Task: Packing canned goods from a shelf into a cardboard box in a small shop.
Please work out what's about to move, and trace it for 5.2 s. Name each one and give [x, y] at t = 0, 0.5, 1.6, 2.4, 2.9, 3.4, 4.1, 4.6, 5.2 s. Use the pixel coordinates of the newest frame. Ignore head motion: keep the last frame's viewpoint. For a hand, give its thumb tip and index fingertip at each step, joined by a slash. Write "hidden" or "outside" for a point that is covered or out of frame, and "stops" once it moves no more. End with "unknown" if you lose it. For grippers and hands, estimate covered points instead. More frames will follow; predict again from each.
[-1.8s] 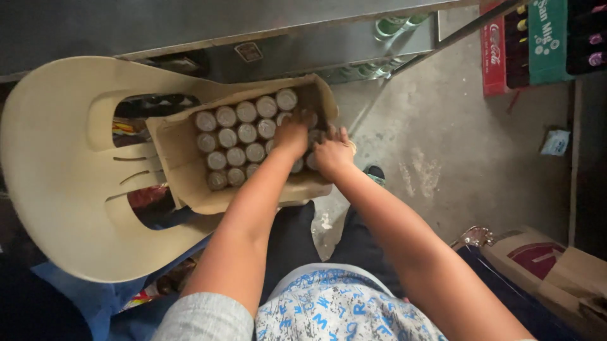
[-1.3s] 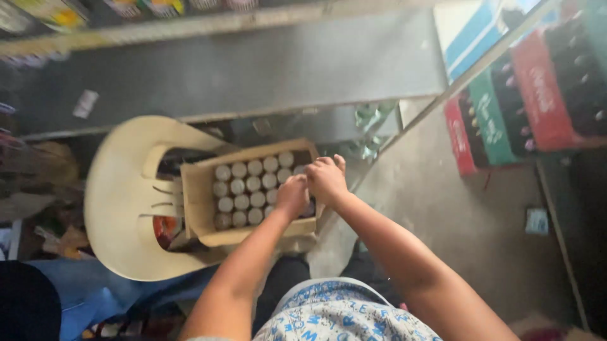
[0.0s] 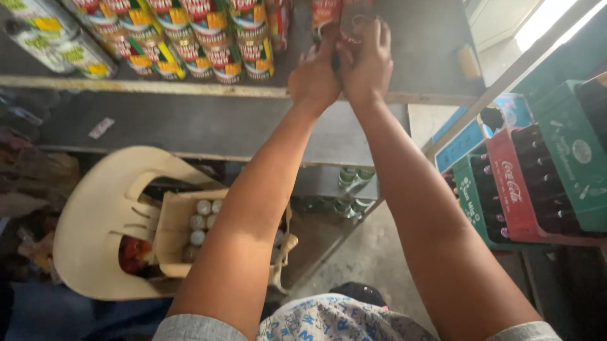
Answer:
red Uni-Pak squid can: [357, 27] hidden [281, 181] [279, 191] stops
red Uni-Pak squid can: [323, 47] [284, 120] [291, 208] hidden hidden hidden hidden [280, 207] [280, 207]
red Uni-Pak squid can: outside outside outside outside outside outside outside outside [296, 108]
red Uni-Pak squid can: hidden hidden hidden hidden outside outside outside [342, 5] [245, 136]
left hand: [339, 61]/[334, 24] [295, 112]/[292, 116] [295, 232]/[294, 203] [280, 240]/[277, 219] [286, 145]/[286, 136] outside outside [355, 20]/outside [292, 158]/[269, 108]

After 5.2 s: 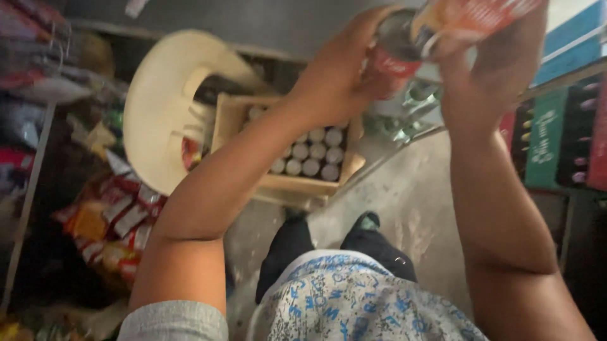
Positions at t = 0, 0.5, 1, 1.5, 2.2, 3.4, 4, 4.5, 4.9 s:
red Uni-Pak squid can: [474, 17] [299, 140] [275, 123] [271, 123] [255, 134] [210, 138] stops
red Uni-Pak squid can: [396, 49] [263, 135] [246, 118] [241, 112] [220, 113] stops
left hand: [390, 85]/[386, 12] [282, 145]/[263, 131] [263, 136]/[245, 120] [263, 133]/[246, 117] [250, 145]/[244, 130] [262, 101]/[267, 89] outside outside outside
right hand: [446, 43]/[480, 8] [294, 156]/[308, 128] [273, 138]/[286, 118] [271, 137]/[284, 115] [258, 144]/[266, 129] [273, 104]/[271, 97] outside outside outside

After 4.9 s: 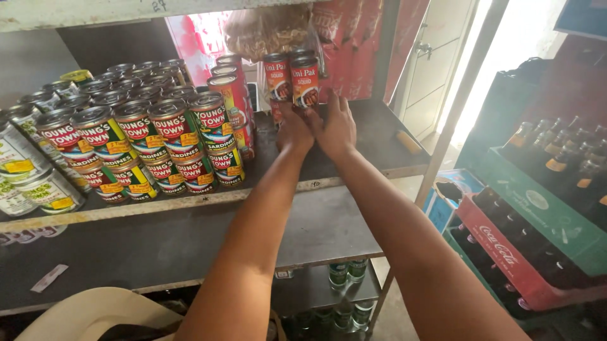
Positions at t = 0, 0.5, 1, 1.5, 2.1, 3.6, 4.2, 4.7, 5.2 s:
red Uni-Pak squid can: [305, 81] [315, 92] [344, 134] [246, 302] outside outside stops
red Uni-Pak squid can: [305, 116] [314, 129] [292, 171] [199, 327] outside outside stops
red Uni-Pak squid can: [279, 112] [279, 112] [279, 112] [279, 112] [279, 112] [279, 112] [279, 112] [279, 112] [288, 123]
left hand: [313, 118]/[288, 105] [325, 141]/[297, 112] [305, 193]/[279, 153] outside/[203, 305] outside outside [254, 297]/[259, 278] [302, 135]/[288, 102] [291, 84]/[257, 68]
right hand: [310, 112]/[331, 87] [304, 111]/[324, 89] [323, 161]/[340, 144] [251, 321]/[255, 287] outside outside [264, 287]/[257, 284] [316, 115]/[315, 105] [315, 105]/[330, 80]

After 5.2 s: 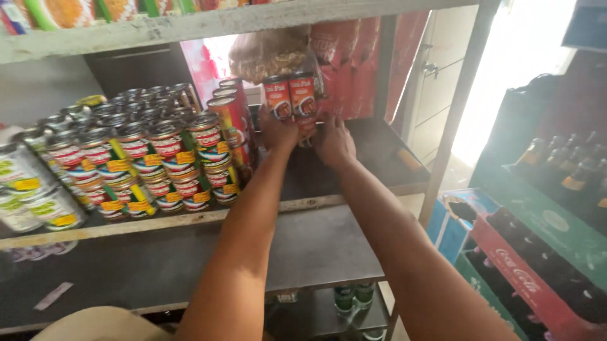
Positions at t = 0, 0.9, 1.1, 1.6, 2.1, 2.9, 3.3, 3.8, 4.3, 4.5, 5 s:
red Uni-Pak squid can: [278, 99] [294, 129] [299, 141] [287, 201] [201, 329] outside outside outside stops
red Uni-Pak squid can: [287, 147] [303, 167] [306, 181] [268, 238] outside outside outside stops
left hand: [294, 116]/[264, 103] [298, 156]/[283, 148] [307, 170]/[288, 146] [285, 233]/[269, 194] outside/[203, 328] outside outside outside outside [210, 328]/[218, 312] [263, 196]/[263, 180]
right hand: [314, 133]/[327, 112] [306, 144]/[317, 121] [300, 159]/[308, 136] [312, 199]/[326, 185] outside/[253, 320] outside outside outside outside [225, 333]/[223, 324] [273, 197]/[271, 192]

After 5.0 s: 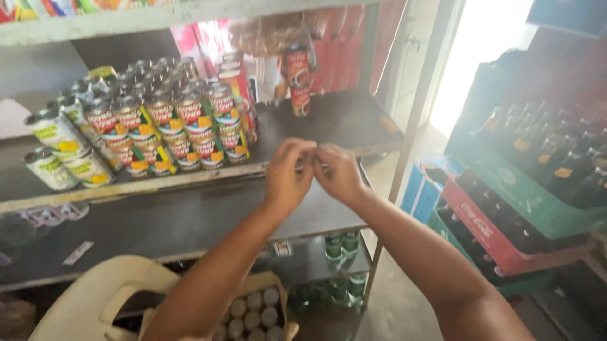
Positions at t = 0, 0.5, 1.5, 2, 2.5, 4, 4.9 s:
red Uni-Pak squid can: [298, 66] [298, 66] [327, 83] [348, 121] [282, 248] outside hidden
red Uni-Pak squid can: [301, 100] [306, 89] [327, 120] [324, 161] [255, 270] [225, 333] hidden
left hand: [310, 160]/[311, 146] [312, 100]/[287, 82] [336, 117]/[320, 106] [337, 167]/[317, 130] [276, 285]/[263, 254] outside/[227, 325] [265, 190]/[263, 166]
right hand: [314, 161]/[313, 157] [334, 105]/[333, 99] [329, 95]/[355, 66] [343, 134]/[357, 119] [279, 269]/[280, 238] outside [281, 172]/[275, 168]

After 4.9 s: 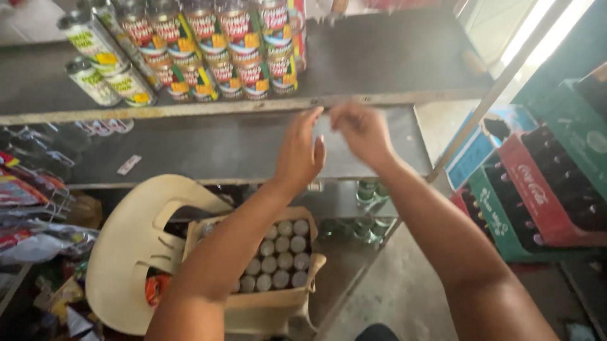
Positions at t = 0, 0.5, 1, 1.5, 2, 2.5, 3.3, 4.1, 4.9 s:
red and yellow Lucky 7 can: hidden outside outside outside [368, 5] [389, 88] [294, 243] [272, 237] hidden
red and yellow Lucky 7 can: hidden [310, 33] [311, 41] [331, 39] [361, 53] [357, 118] [273, 222] [271, 216] hidden
left hand: [319, 140]/[322, 112] [363, 67]/[349, 58] [370, 77]/[349, 55] [364, 68]/[353, 62] [378, 52]/[349, 22] [363, 132]/[345, 98] [267, 233]/[272, 211] [258, 227]/[264, 212] [297, 161]/[301, 138]
right hand: [339, 121]/[333, 116] [311, 10]/outside [297, 27]/outside [321, 32]/[330, 5] [358, 45]/[361, 1] [403, 95]/[398, 90] [293, 257]/[298, 236] [268, 245]/[281, 227] [311, 144]/[307, 140]

